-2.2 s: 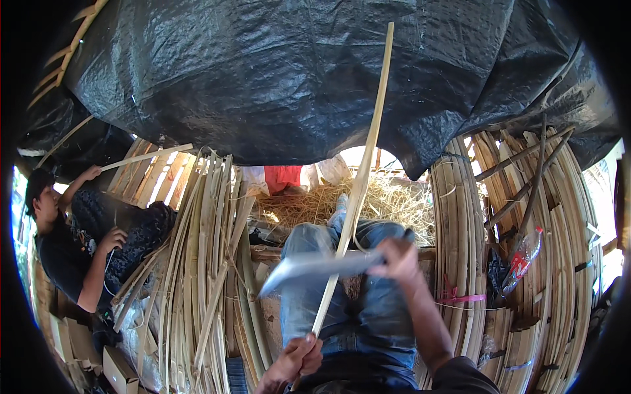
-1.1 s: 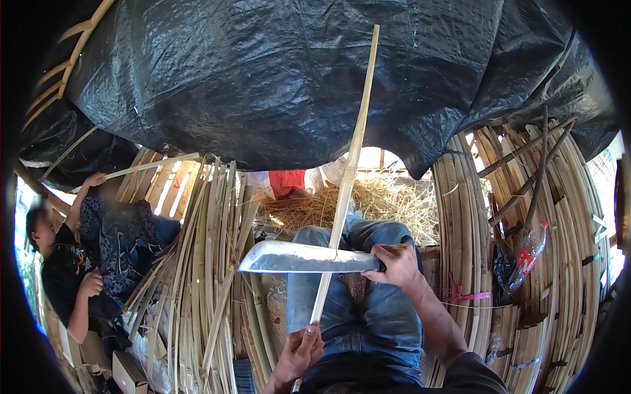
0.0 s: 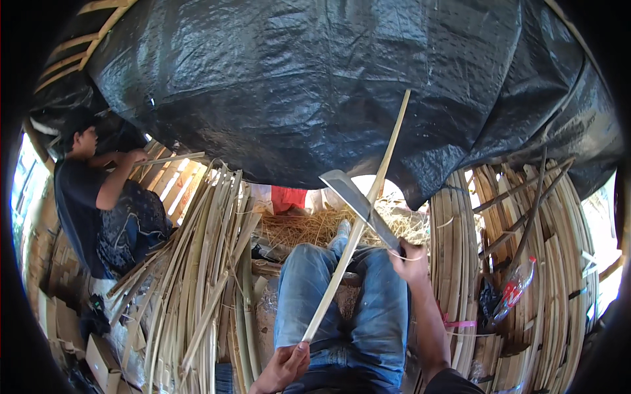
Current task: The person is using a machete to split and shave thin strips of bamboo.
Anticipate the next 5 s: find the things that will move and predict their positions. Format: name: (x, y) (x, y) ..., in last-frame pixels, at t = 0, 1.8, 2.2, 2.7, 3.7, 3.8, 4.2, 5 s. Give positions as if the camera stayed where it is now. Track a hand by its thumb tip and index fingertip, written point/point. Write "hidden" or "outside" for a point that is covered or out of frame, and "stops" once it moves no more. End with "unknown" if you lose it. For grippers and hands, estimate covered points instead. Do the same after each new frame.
machete with black handle: (365, 211) (398, 229) (294, 277) (297, 299) (336, 260) (341, 256) (353, 244) (322, 255)
long thin bamboo strip: (357, 234) (331, 225) (344, 231) (351, 227) (357, 235) (357, 238) (350, 244) (315, 269)
left hand: (301, 342)/(300, 364) (289, 326)/(307, 342) (309, 342)/(312, 346) (304, 327)/(304, 350) (304, 341)/(302, 364) (305, 341)/(303, 364) (303, 342)/(299, 363) (299, 296)/(309, 319)
right hand: (383, 252)/(394, 248) (379, 274)/(377, 281) (332, 306)/(341, 294) (334, 312)/(349, 294) (364, 279)/(381, 263) (367, 275)/(384, 261) (366, 261)/(381, 248) (347, 285)/(357, 273)

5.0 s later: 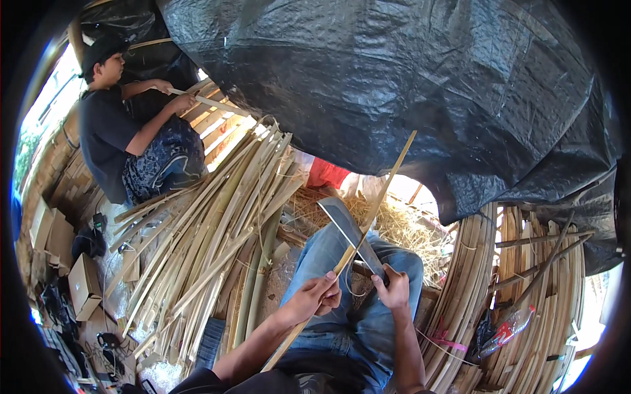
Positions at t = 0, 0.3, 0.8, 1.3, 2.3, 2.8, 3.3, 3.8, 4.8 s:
machete with black handle: (355, 238) (353, 239) (348, 242) (378, 224) (420, 207) (416, 215) (415, 199) (314, 245) (335, 243)
long thin bamboo strip: (353, 248) (354, 241) (360, 232) (377, 236) (382, 224) (395, 245) (390, 243) (356, 244) (354, 253)
left hand: (329, 271)/(330, 297) (330, 271)/(323, 298) (333, 272)/(330, 295) (310, 316)/(314, 333) (298, 328)/(291, 350) (320, 326)/(329, 336) (349, 301)/(352, 288) (321, 288)/(316, 287) (322, 293)/(313, 297)
right hand: (370, 274)/(382, 266) (369, 277)/(375, 267) (355, 284)/(367, 275) (373, 272)/(381, 269) (415, 248)/(410, 253) (400, 262)/(379, 255) (377, 249)/(365, 253) (343, 278)/(362, 273) (354, 276)/(374, 273)

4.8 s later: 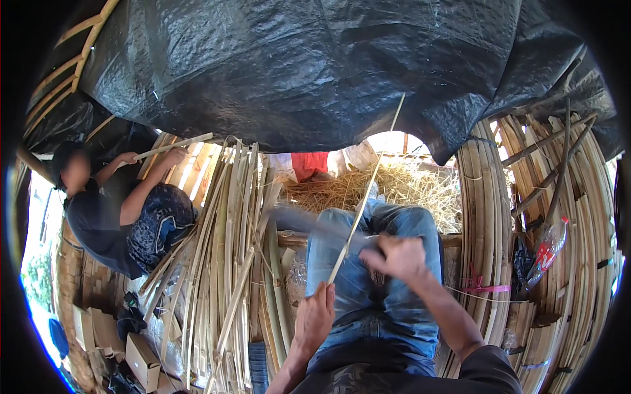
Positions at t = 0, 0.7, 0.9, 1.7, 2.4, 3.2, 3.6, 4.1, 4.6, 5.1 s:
machete with black handle: (330, 231) (378, 178) (356, 200) (311, 266) (419, 167) (378, 171) (394, 196) (327, 237) (334, 232) (312, 277)
long thin bamboo strip: (352, 234) (345, 229) (352, 222) (353, 223) (353, 234) (358, 232) (366, 229) (362, 224) (358, 229) (353, 226)
left hand: (334, 285)/(329, 291) (329, 294)/(331, 306) (333, 285)/(337, 302) (335, 287)/(336, 302) (333, 302)/(339, 319) (331, 313)/(334, 332) (341, 298)/(341, 318) (333, 301)/(328, 322) (333, 301)/(328, 320) (331, 295)/(330, 317)
right hand: (361, 256)/(382, 245) (401, 211)/(405, 220) (386, 239)/(392, 245) (354, 280)/(372, 266) (434, 203)/(427, 230) (404, 215)/(412, 221) (415, 241)/(416, 254) (369, 260)/(386, 242) (370, 260)/(383, 242) (359, 281)/(370, 262)

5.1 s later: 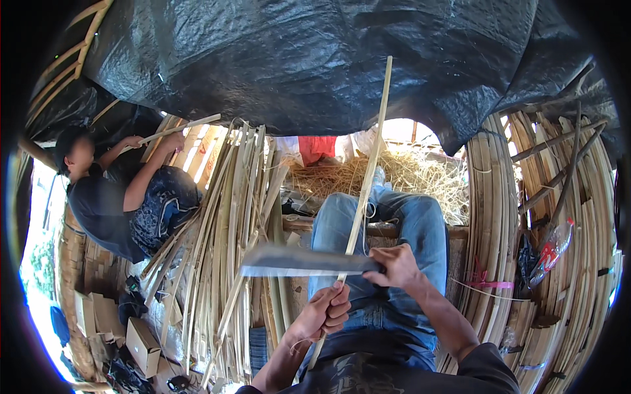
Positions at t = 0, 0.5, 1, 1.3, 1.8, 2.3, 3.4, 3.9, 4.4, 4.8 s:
machete with black handle: (315, 263) (366, 175) (380, 158) (424, 131) (456, 164) (320, 222) (407, 153) (326, 211) (400, 170) (311, 260)
long thin bamboo strip: (360, 212) (368, 210) (376, 202) (369, 190) (362, 196) (352, 195) (388, 192) (386, 205) (351, 219) (381, 208)
left hand: (335, 282)/(332, 305) (335, 284)/(333, 308) (339, 288)/(335, 310) (321, 304)/(316, 325) (330, 288)/(332, 307) (328, 280)/(332, 300) (345, 288)/(349, 291) (360, 258)/(361, 274) (332, 289)/(336, 304) (348, 285)/(349, 302)
right hand: (363, 269)/(375, 250) (384, 225)/(396, 220) (393, 212)/(396, 210) (428, 174)/(423, 185) (450, 191)/(432, 210) (360, 252)/(376, 237) (375, 228)/(378, 237) (369, 252)/(380, 240) (410, 217)/(413, 214) (366, 272)/(380, 254)

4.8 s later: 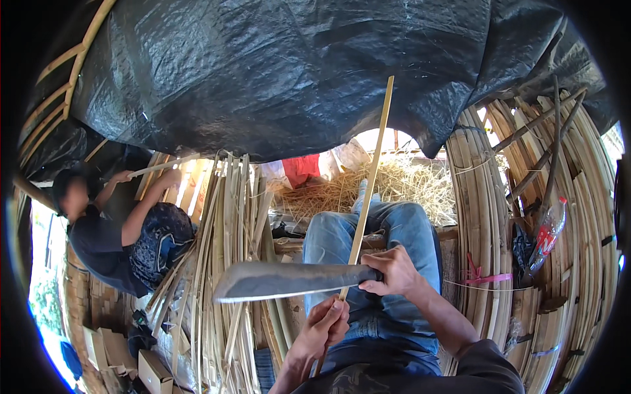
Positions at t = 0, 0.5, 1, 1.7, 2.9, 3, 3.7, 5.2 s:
machete with black handle: (301, 280) (360, 191) (312, 252) (466, 179) (316, 273) (301, 302) (402, 200) (400, 184)
long thin bamboo strip: (362, 223) (337, 232) (349, 225) (341, 235) (363, 217) (360, 212) (351, 223) (379, 233)
left hand: (338, 300)/(341, 316) (320, 317)/(327, 332) (333, 297)/(342, 307) (329, 312)/(337, 323) (331, 299)/(332, 323) (328, 303)/(330, 330) (330, 293)/(344, 300) (331, 336)/(333, 352)
right hand: (355, 286)/(368, 266) (382, 240)/(393, 232) (355, 278)/(358, 259) (454, 205)/(435, 210) (357, 288)/(374, 268) (350, 290)/(370, 263) (409, 245)/(411, 244) (415, 202)/(413, 203)

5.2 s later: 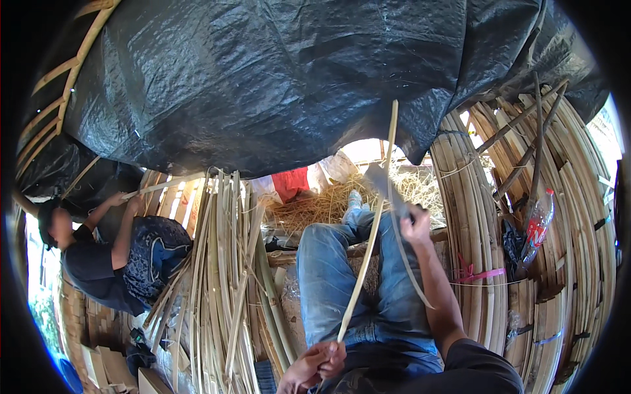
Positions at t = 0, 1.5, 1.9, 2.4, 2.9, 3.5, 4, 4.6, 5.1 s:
machete with black handle: (390, 193) (450, 175) (294, 245) (294, 268) (293, 289) (296, 279) (293, 287) (302, 273) (297, 277)
long thin bamboo strip: (372, 240) (329, 253) (315, 259) (315, 280) (311, 292) (312, 292) (311, 285) (313, 290) (314, 285)
left hand: (331, 343)/(334, 359) (323, 304)/(331, 308) (314, 295)/(310, 298) (310, 315)/(308, 318) (311, 329)/(309, 333) (305, 339)/(302, 343) (308, 326)/(305, 331) (303, 339)/(300, 339) (305, 332)/(303, 337)
right hand: (405, 209)/(404, 210) (449, 207)/(422, 219) (329, 267)/(341, 267) (324, 283)/(343, 277) (327, 291)/(349, 286) (330, 288)/(352, 284) (326, 295)/(347, 291) (329, 288)/(352, 286) (331, 285)/(353, 279)

